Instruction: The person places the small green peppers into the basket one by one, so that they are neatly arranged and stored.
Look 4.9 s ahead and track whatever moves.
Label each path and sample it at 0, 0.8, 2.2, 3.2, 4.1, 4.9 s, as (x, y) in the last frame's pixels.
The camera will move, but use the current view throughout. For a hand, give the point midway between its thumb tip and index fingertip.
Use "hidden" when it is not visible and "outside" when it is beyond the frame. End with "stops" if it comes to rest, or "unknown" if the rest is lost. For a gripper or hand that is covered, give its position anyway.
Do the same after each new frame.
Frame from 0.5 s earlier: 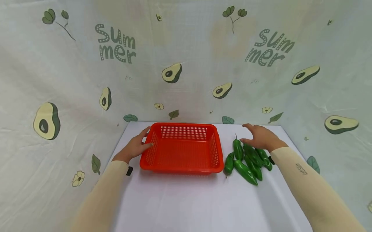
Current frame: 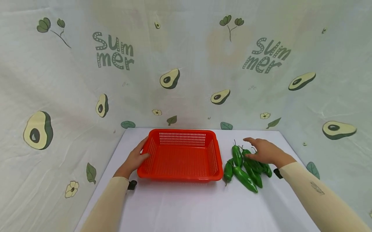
small green pepper: (251, 161) (251, 161) (250, 158) (250, 156) (237, 142) (205, 134)
right hand: (248, 150) (249, 156) (250, 158) (250, 155) (240, 140) (207, 129)

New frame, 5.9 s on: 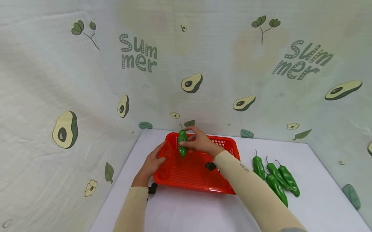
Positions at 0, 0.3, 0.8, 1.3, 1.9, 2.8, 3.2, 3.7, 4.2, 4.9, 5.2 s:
small green pepper: (183, 143) (179, 146) (177, 153) (176, 160) (176, 165) stops
right hand: (183, 138) (179, 141) (177, 148) (175, 156) (175, 161) (176, 162) (176, 162) (176, 162) (177, 161) (185, 155) (202, 148)

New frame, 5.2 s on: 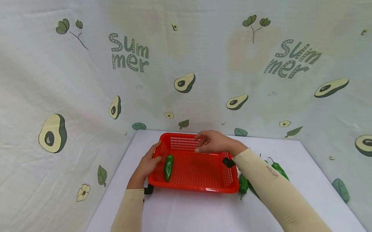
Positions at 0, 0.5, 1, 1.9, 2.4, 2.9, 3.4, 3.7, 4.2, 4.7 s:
small green pepper: (279, 170) (279, 170) (279, 170) (279, 170) (279, 170) (279, 170) (284, 176) stops
right hand: (196, 148) (237, 152) (267, 164) (288, 173) stops

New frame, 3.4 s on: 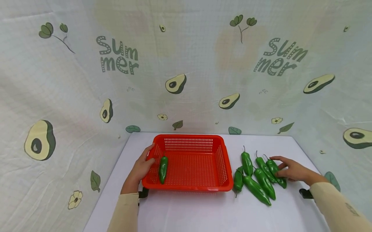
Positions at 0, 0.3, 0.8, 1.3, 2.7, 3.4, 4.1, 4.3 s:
small green pepper: (276, 173) (276, 174) (277, 174) (277, 173) (259, 153) (226, 144) (199, 146) (191, 147)
right hand: (277, 169) (277, 169) (278, 169) (279, 168) (260, 147) (226, 138) (199, 140) (192, 141)

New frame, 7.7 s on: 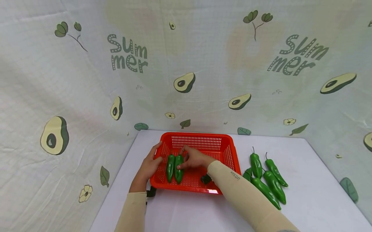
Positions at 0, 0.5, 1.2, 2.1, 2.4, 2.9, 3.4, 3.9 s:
right hand: (179, 163) (179, 163) (180, 162) (184, 159) (191, 156) (225, 148) (262, 160) (279, 167)

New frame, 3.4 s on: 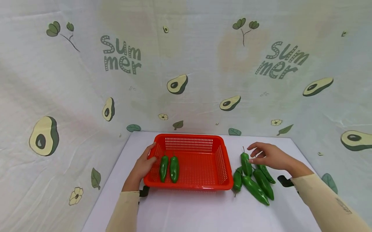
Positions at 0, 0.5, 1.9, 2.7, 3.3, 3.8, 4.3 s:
small green pepper: (265, 173) (265, 173) (264, 170) (264, 170) (266, 170) (265, 164) (256, 156)
right hand: (251, 158) (267, 165) (264, 167) (265, 168) (267, 166) (266, 161) (256, 152)

